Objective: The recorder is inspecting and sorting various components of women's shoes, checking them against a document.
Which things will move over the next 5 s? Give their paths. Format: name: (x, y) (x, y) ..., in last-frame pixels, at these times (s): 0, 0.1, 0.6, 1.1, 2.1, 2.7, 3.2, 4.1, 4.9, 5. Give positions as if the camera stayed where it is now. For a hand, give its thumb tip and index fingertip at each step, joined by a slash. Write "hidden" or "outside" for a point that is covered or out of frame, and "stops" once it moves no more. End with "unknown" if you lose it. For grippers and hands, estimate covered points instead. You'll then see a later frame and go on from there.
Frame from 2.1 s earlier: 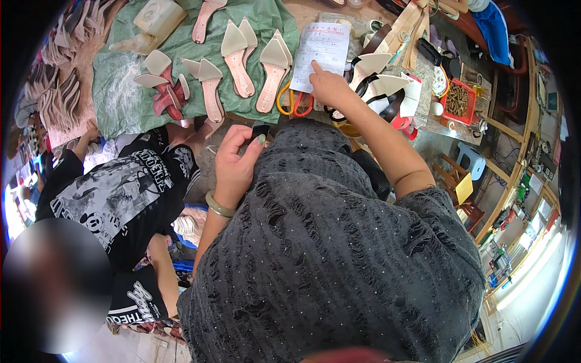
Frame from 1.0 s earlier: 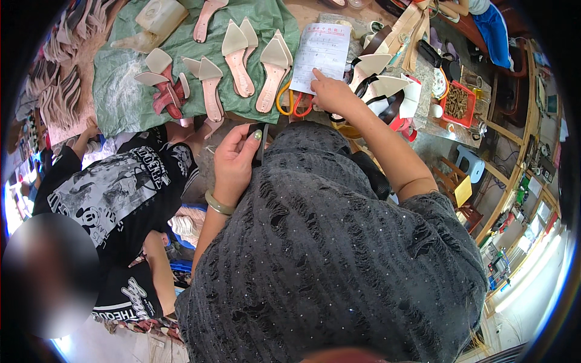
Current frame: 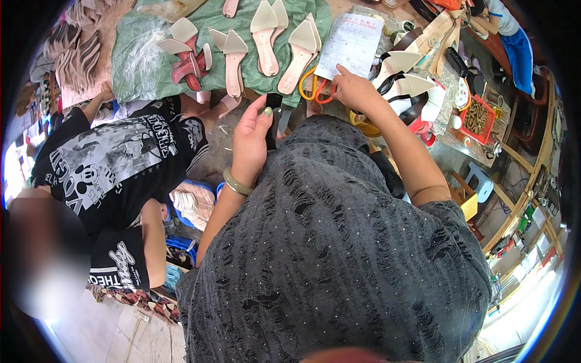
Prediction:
black strap: (272, 113) (273, 116) (313, 76) (325, 50) (311, 66) (345, 73) (303, 136) (289, 130) (308, 104) (315, 95)
dark brown strap: (284, 120) (284, 120) hidden hidden hidden hidden (284, 116) (235, 128) (225, 134) (228, 132)
left hand: (270, 113)/(270, 97) (271, 113)/(269, 95) (300, 110)/(300, 91) (329, 54)/(334, 53) (320, 80)/(319, 59) (355, 115)/(348, 48) (306, 127)/(320, 116) (245, 129)/(257, 129) (237, 136)/(242, 138) (242, 136)/(249, 137)
right hand: (337, 93)/(338, 84) (330, 97)/(329, 87) (333, 42)/(327, 35) (408, 30)/(407, 27) unknown

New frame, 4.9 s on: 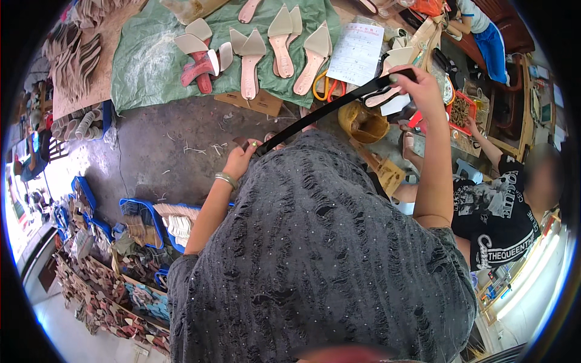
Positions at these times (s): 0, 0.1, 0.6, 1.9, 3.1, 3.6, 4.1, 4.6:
black strap: (329, 108) (334, 99) (351, 43) (336, 54) stops
dark brown strap: (241, 142) (244, 141) (240, 143) (290, 102) (296, 134) (299, 126) (302, 124) (297, 121)
left hand: (255, 144)/(258, 146) (260, 144)/(266, 145) (253, 141)/(256, 135) (272, 142)/(278, 148) (238, 176)/(243, 172) (233, 168)/(238, 165) (238, 165)/(243, 161) (242, 163)/(244, 159)
right hand: (396, 77)/(394, 74) (408, 59)/(405, 58) outside (306, 70)/(296, 66) (347, 105)/(339, 100) (349, 102)/(344, 96) (356, 98)/(352, 92) (354, 89)/(350, 82)

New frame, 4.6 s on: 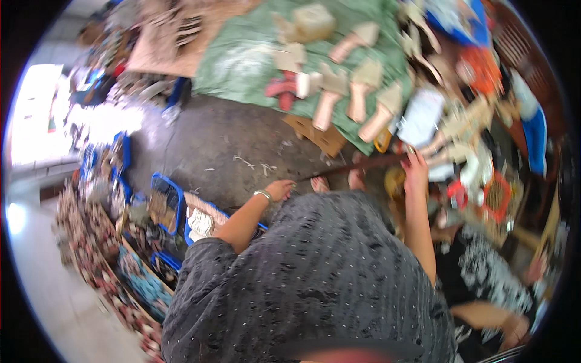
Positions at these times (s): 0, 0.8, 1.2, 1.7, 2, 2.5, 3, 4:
dark brown strap: (354, 166) (311, 171) (314, 171) (294, 177) (300, 186) (302, 185) (310, 186) (310, 186)
left hand: (291, 187)/(294, 185) (268, 207)/(270, 207) (267, 210)/(268, 207) (286, 181)/(288, 163) (298, 187)/(305, 181) (302, 189)/(309, 188) (308, 190)/(316, 189) (308, 191)/(312, 191)
right hand: (410, 151)/(408, 144) (338, 148)/(334, 142) (327, 157)/(323, 151) (306, 180)/(300, 174) (295, 183)/(293, 177) (306, 184)/(304, 179) (314, 189)/(314, 181) (316, 186)/(314, 180)

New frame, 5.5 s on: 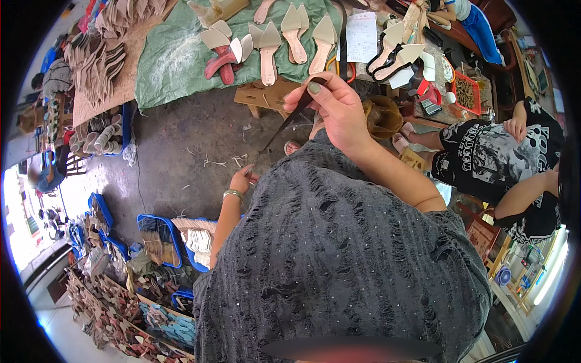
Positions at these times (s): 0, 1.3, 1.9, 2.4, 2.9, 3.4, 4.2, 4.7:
dark brown strap: (290, 118) (309, 111) hidden hidden (321, 95) hidden hidden hidden
left hand: (249, 173)/(254, 165) (276, 143)/(278, 139) (286, 114)/(288, 111) (293, 101)/(294, 97) (302, 98)/(302, 94) (307, 102)/(306, 98) (308, 109)/(307, 102) (315, 97)/(313, 94)
right hand: (316, 84)/(304, 85) (338, 84)/(329, 83) (376, 90)/(372, 94) (378, 91)/(374, 92) (383, 87)/(379, 89) (382, 84)/(377, 86) (384, 82)/(379, 85) (388, 84)/(384, 87)

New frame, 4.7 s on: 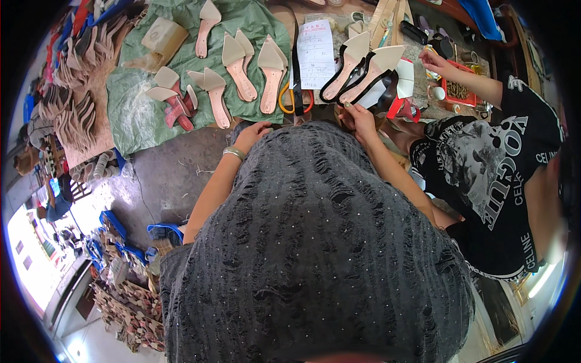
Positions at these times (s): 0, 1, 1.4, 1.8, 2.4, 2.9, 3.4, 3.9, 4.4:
pink shoe sole with pointed beige toe: (206, 25) (206, 25) (206, 25) (211, 27) (185, 10) outside outside outside outside
black-edged pointed shoe sole: (372, 74) (372, 74) (372, 74) (367, 79) (332, 19) outside outside stops
left hand: (268, 130)/(268, 124) (202, 59)/(204, 52) (199, 50)/(190, 45) (207, 48)/(201, 43) (202, 32)/(201, 30) (254, 25)/(253, 22) (268, 22)/(267, 19) stops
right hand: (346, 104)/(341, 107) (346, 104)/(342, 106) (348, 108)/(344, 109) (348, 113)/(344, 113) (325, 70)/(321, 77) (313, 41)/(305, 42) stops

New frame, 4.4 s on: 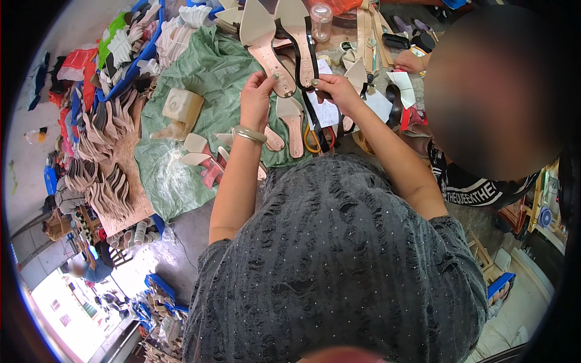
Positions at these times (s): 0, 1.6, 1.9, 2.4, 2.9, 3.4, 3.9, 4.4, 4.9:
pink shoe sole with pointed beige toe: (263, 52) (283, 48) (284, 51) (285, 53) (221, 75) (217, 86) (215, 95) stops
black-edged pointed shoe sole: (300, 42) (318, 46) (317, 48) (317, 50) (319, 61) (307, 82) (278, 102) (281, 112) (289, 105)
black-edged pointed shoe sole: (355, 82) (355, 82) (355, 82) (355, 82) (355, 82) (355, 82) (355, 82) (357, 90) (381, 65)
left hand: (274, 77)/(274, 73) (293, 73)/(291, 70) (292, 74)/(290, 70) (291, 74)/(290, 71) (233, 94)/(233, 90) (235, 98)/(229, 94) (286, 125)/(292, 124) (285, 136)/(291, 137) (294, 134)/(300, 135)
right hand: (313, 82)/(308, 85) (325, 85)/(320, 89) (326, 87)/(320, 90) (325, 87)/(320, 91) (335, 101)/(331, 104) (324, 123)/(319, 126) (359, 115)/(358, 116) (359, 109)/(356, 109) (385, 86)/(383, 82)

